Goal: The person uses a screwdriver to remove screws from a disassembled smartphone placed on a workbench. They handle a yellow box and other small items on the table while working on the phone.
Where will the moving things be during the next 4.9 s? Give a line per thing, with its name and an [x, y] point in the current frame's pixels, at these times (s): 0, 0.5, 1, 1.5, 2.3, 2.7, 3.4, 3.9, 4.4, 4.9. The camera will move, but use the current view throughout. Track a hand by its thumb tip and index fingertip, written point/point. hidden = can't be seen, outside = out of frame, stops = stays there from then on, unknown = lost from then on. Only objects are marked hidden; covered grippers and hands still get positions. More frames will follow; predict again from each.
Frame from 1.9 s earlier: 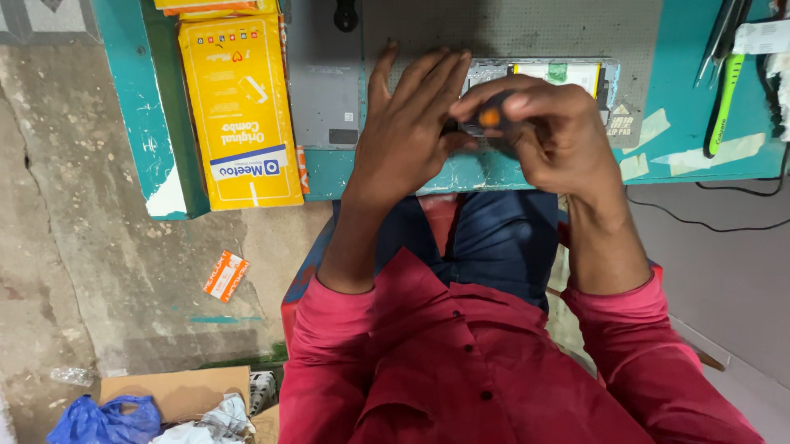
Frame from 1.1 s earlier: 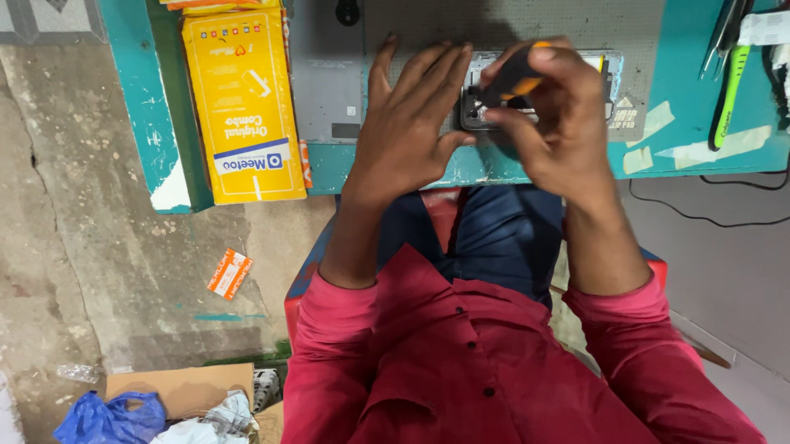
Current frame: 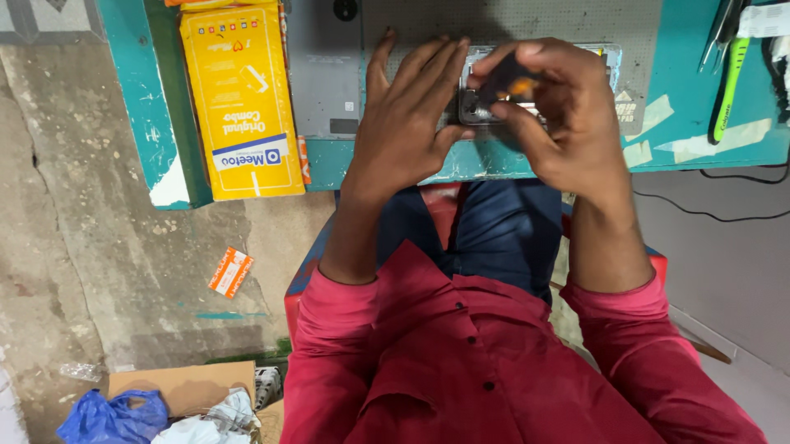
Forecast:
black and orange screwdriver: [506, 81] [503, 94] [499, 77] [493, 88] [510, 78] [508, 70] [501, 75] [503, 93] [546, 67] [554, 102]
right hand: [487, 114]/[526, 56] [475, 126]/[522, 64] [496, 108]/[514, 52] [468, 127]/[504, 66] [480, 108]/[527, 48] [478, 110]/[520, 48] [487, 112]/[522, 54] [468, 129]/[521, 69] [499, 95]/[592, 38] [504, 120]/[610, 82]

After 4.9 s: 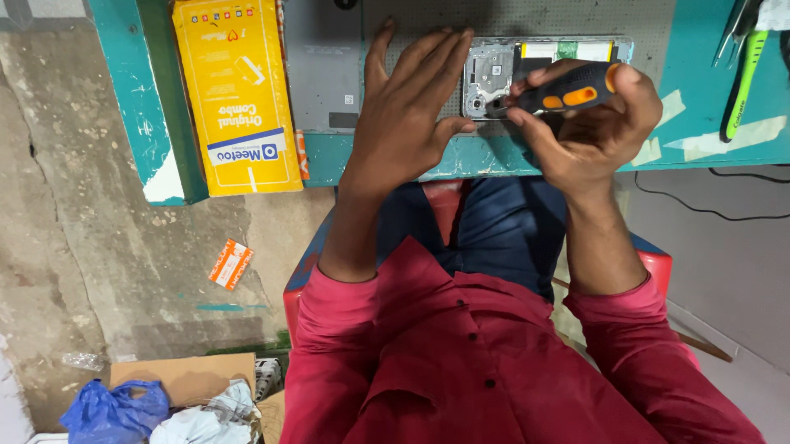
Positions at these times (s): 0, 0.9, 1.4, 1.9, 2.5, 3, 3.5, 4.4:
black and orange screwdriver: [562, 94] [524, 109] [524, 103] [521, 96] [511, 106] [522, 86] [526, 77] [530, 88]
right hand: [509, 112]/[622, 73] [498, 134]/[545, 110] [518, 114]/[543, 92] [517, 120]/[548, 84] [501, 115]/[519, 89] [485, 118]/[548, 76] [505, 107]/[562, 63] [488, 130]/[565, 76]

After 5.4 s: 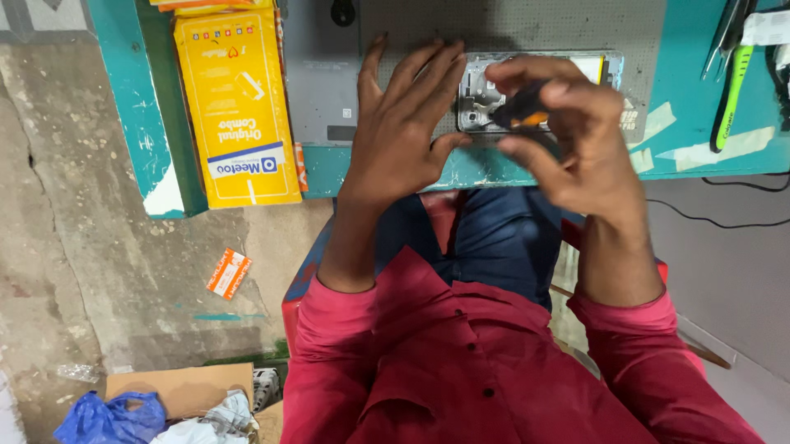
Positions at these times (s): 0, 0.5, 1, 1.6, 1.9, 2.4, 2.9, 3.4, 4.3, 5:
black and orange screwdriver: [521, 107] [531, 91] [519, 93] [527, 99] [522, 96] [528, 89] [595, 90] [592, 109] [547, 104] [550, 93]
left hand: [466, 142]/[462, 57] [469, 131]/[461, 128] [470, 126]/[457, 133] [454, 119]/[443, 120] [463, 128]/[451, 66] [464, 136]/[454, 55] stops
right hand: [502, 146]/[549, 100] [498, 120]/[562, 61] [493, 121]/[538, 73] [494, 130]/[551, 81] [479, 134]/[554, 80] [502, 125]/[554, 70] [540, 118]/[655, 67] [536, 128]/[648, 96] [525, 131]/[567, 94] [510, 127]/[578, 72]

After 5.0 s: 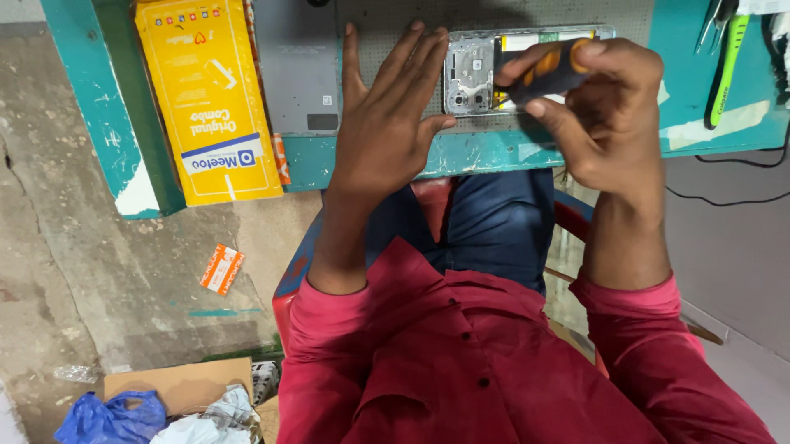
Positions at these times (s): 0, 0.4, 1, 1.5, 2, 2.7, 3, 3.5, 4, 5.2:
black and orange screwdriver: [543, 73] [550, 68] [543, 79] [542, 78] [553, 81] [543, 78] [547, 65] [548, 64] [646, 31] outside
right hand: [502, 112]/[573, 49] [515, 111]/[578, 49] [494, 118]/[574, 55] [497, 122]/[571, 55] [519, 115]/[574, 65] [517, 115]/[566, 60] [497, 113]/[566, 51] [504, 108]/[584, 40] [586, 69]/[726, 8] [617, 20]/outside

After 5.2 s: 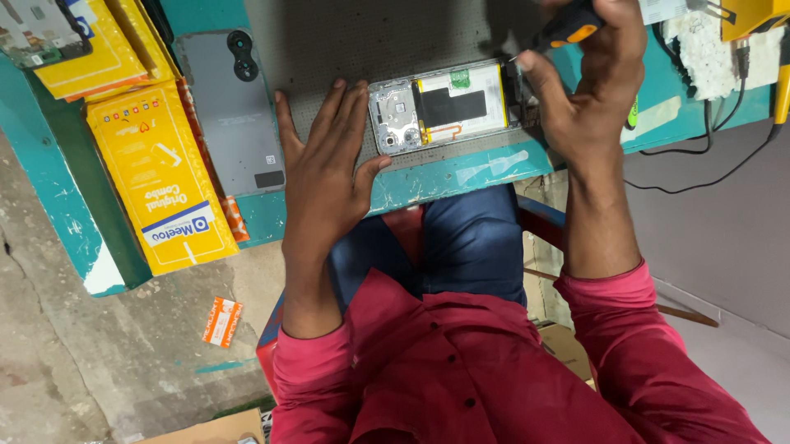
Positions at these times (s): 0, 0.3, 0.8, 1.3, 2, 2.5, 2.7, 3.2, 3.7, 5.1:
black and orange screwdriver: [568, 27] [577, 22] [559, 25] [569, 12] outside outside outside [572, 19] [572, 11] [569, 18]
right hand: [517, 55]/[599, 1] [533, 48]/[612, 3] [531, 50]/outside [530, 39]/outside [536, 34]/outside [529, 51]/outside [540, 43]/outside [520, 66]/outside [528, 42]/outside [535, 62]/outside

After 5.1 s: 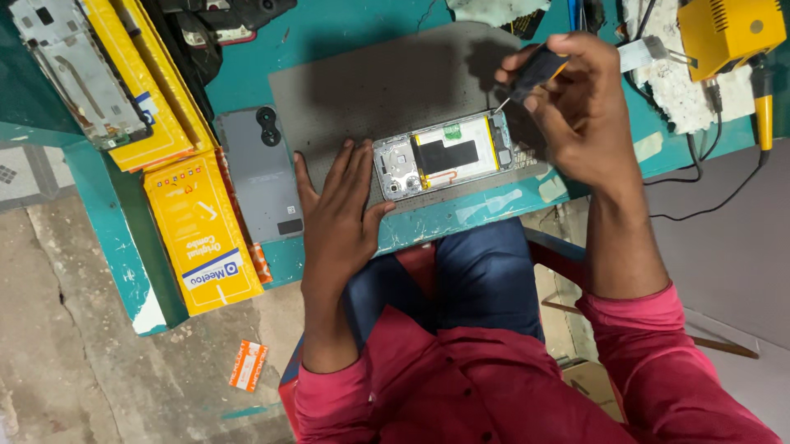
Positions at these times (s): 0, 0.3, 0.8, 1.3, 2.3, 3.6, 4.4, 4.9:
black and orange screwdriver: [536, 73] [531, 69] [580, 72] [563, 80] [527, 93] [539, 77] [539, 59] [540, 66]
right hand: [515, 108]/[554, 50] [511, 110]/[554, 52] [533, 87]/[623, 29] [523, 95]/[594, 44] [511, 108]/[528, 67] [515, 97]/[552, 48] [511, 95]/[563, 40] [517, 106]/[566, 51]

